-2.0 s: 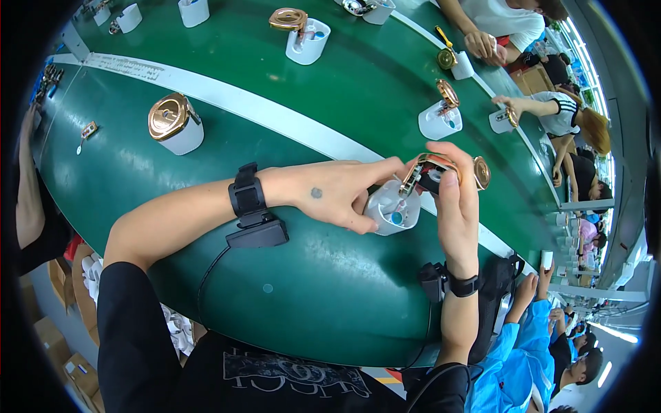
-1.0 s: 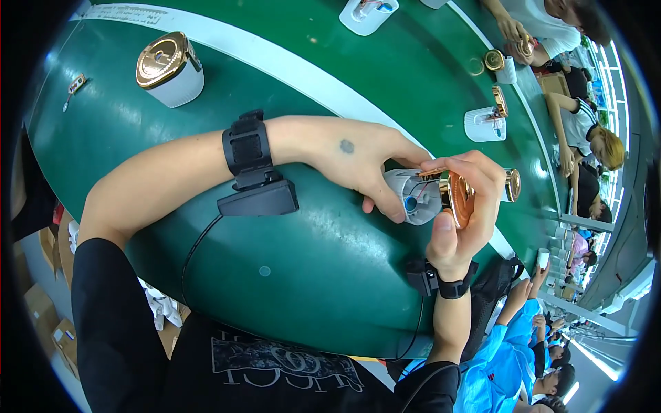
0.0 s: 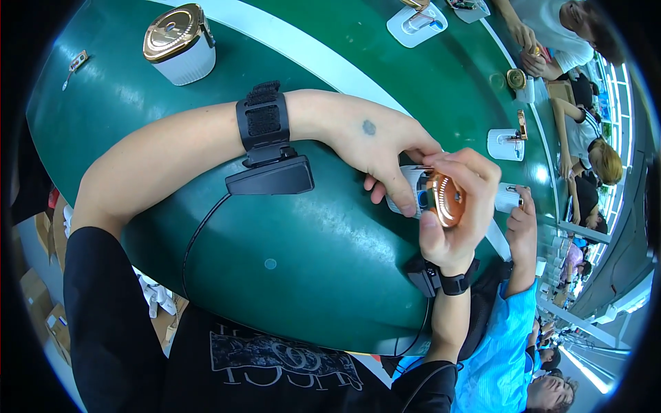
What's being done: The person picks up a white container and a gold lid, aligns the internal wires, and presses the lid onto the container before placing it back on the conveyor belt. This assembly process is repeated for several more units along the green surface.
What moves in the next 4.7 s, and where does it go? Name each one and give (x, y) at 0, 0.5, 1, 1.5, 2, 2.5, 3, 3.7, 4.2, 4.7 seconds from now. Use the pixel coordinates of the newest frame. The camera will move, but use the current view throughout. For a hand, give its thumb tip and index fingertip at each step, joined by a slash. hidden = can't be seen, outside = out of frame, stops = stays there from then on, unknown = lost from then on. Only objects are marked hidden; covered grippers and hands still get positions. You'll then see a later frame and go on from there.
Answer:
white container with gold lid: (423, 194) (426, 197) (437, 85) (473, 104) stops
white container with gold lid: (506, 141) (506, 141) (529, 173) (511, 195) (491, 216) (494, 205) (494, 215) (488, 183) (487, 206) (482, 211)
left hand: (406, 214)/(427, 187) (446, 209)/(434, 180) (444, 97)/(430, 76) (457, 204)/(491, 129) (416, 224)/(465, 157) (430, 200)/(473, 150) (434, 201)/(468, 154) (441, 195)/(465, 158) (435, 211)/(455, 150) (426, 224)/(451, 160)
right hand: (416, 206)/(441, 163) (402, 198)/(424, 159) (519, 162)/(552, 173) (460, 183)/(482, 165) (463, 218)/(477, 173) (485, 192)/(467, 164) (471, 224)/(493, 196) (506, 176)/(492, 139) (497, 198)/(472, 169) (472, 241)/(473, 166)

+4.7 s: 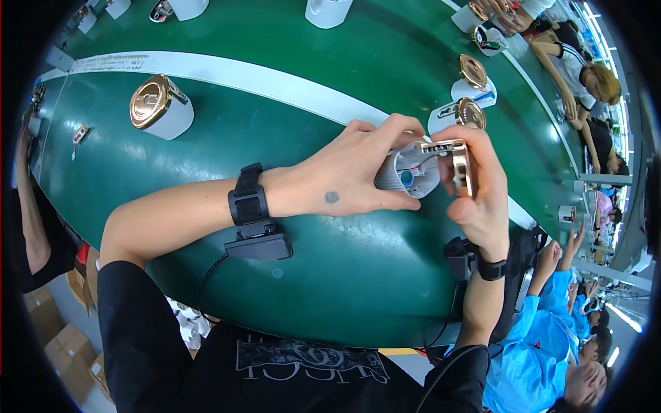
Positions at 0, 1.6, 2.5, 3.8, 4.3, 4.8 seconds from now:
white container with gold lid: (417, 170) (421, 180) (420, 173) (388, 166) (415, 80) (505, 155)
white container with gold lid: (474, 88) (474, 88) (474, 88) (474, 88) (511, 120) (528, 138)
left hand: (411, 209)/(418, 137) (393, 217)/(405, 169) (402, 173)/(375, 201) (400, 161)/(402, 162) (417, 73)/(413, 73) (414, 173)/(433, 118)
right hand: (445, 211)/(438, 135) (417, 175)/(429, 136) (390, 191)/(415, 144) (370, 192)/(387, 142) (523, 129)/(546, 114) (551, 124)/(546, 126)

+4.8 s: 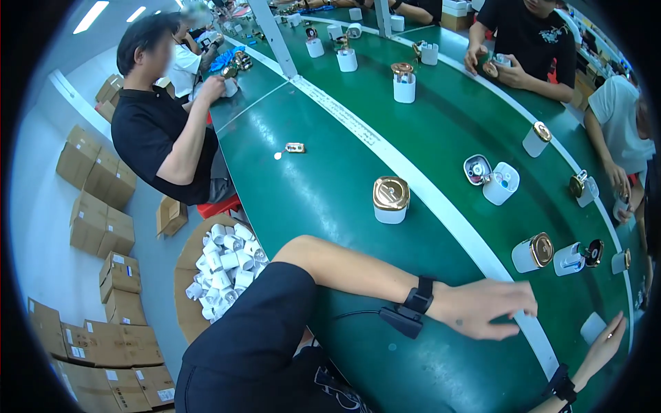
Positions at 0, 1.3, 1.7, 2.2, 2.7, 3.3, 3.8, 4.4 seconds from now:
white container with gold lid: (597, 329) (514, 363) (515, 359) (518, 360) (515, 365) (511, 363) (511, 359) (505, 358)
left hand: (506, 330)/(536, 298) (490, 380)/(533, 339) (491, 377)/(521, 344) (495, 374)/(515, 346) (494, 383)/(527, 346) (502, 381)/(518, 357) (502, 378)/(518, 354) (495, 373)/(510, 352)
right hand: (619, 318)/(616, 320) (576, 342)/(545, 344) (571, 348)/(544, 342) (562, 354)/(552, 329) (528, 372)/(543, 340) (526, 379)/(541, 351) (517, 370)/(539, 347) (496, 367)/(520, 346)

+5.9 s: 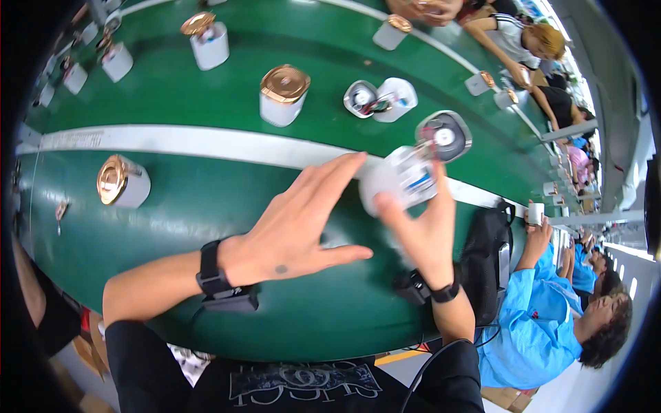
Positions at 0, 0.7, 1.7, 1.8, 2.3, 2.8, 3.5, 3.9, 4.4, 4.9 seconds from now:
white container with gold lid: (403, 178) (306, 212) (255, 211) (245, 210) (227, 208) (208, 207) (183, 205) (177, 207) (152, 208) (138, 204)
left hand: (356, 248)/(359, 164) (311, 244)/(325, 179) (312, 234)/(332, 198) (309, 230)/(331, 204) (296, 236)/(316, 215) (283, 248)/(301, 220) (265, 243)/(277, 230) (271, 238)/(274, 231) (240, 237)/(259, 226) (226, 256)/(248, 227)
right hand: (386, 188)/(406, 155) (362, 201)/(343, 181) (305, 244)/(314, 185) (284, 261)/(304, 193) (288, 275)/(297, 203) (278, 247)/(282, 214) (252, 257)/(283, 201) (245, 268)/(273, 208) (220, 264)/(248, 218) (213, 265)/(230, 232)

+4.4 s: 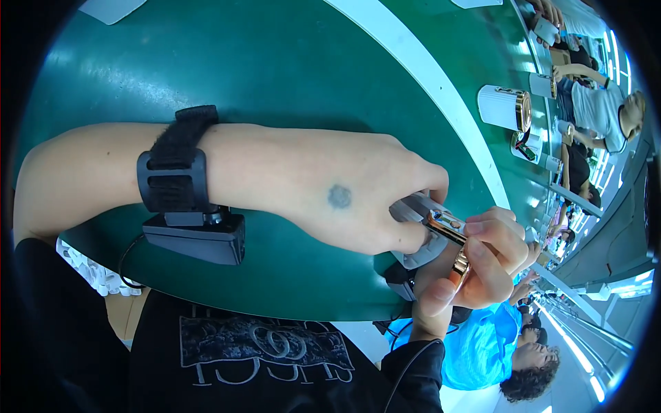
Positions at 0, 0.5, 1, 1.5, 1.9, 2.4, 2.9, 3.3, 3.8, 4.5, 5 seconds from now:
white container with gold lid: (426, 232) (405, 225) (389, 207) (364, 193) (391, 149) (449, 39) stops
white container with gold lid: (526, 147) (526, 147) (526, 147) (526, 147) (526, 147) (531, 157) (533, 196) (385, 163) (376, 140) (369, 140) (362, 138)
left hand: (412, 236)/(411, 212) (378, 251)/(399, 209) (381, 247)/(375, 202) (354, 239)/(352, 188) (368, 165)/(369, 122) outside (392, 201)/(489, 96) (358, 214)/(404, 134) (349, 191)/(401, 117) (350, 171)/(418, 114) (347, 169)/(400, 105)
right hand: (420, 294)/(469, 244) (389, 281)/(433, 246) (361, 270)/(418, 213) (334, 217)/(363, 170) (378, 184)/(435, 116) (518, 149)/(525, 156) (562, 246)/(576, 195) (509, 198)/(473, 112) (482, 124)/(489, 114) (437, 166)/(410, 124) (397, 190)/(422, 117)

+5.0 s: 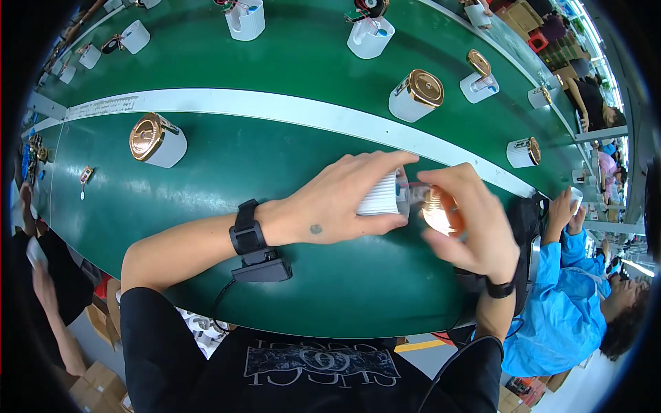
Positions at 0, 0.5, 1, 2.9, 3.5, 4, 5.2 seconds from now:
white container with gold lid: (399, 199) (387, 193) (395, 201) (414, 195) (409, 195) (408, 196) (314, 93)
left hand: (398, 222)/(413, 167) (392, 229)/(398, 167) (388, 230)/(394, 172) (396, 224)/(381, 184) (398, 225)/(384, 189) (395, 221)/(383, 187) (317, 79)/(321, 78)
right hand: (429, 222)/(426, 170) (461, 172)/(413, 165) (397, 202)/(418, 169) (368, 219)/(423, 163) (397, 197)/(438, 159) (371, 207)/(411, 165) (493, 93)/(513, 83)

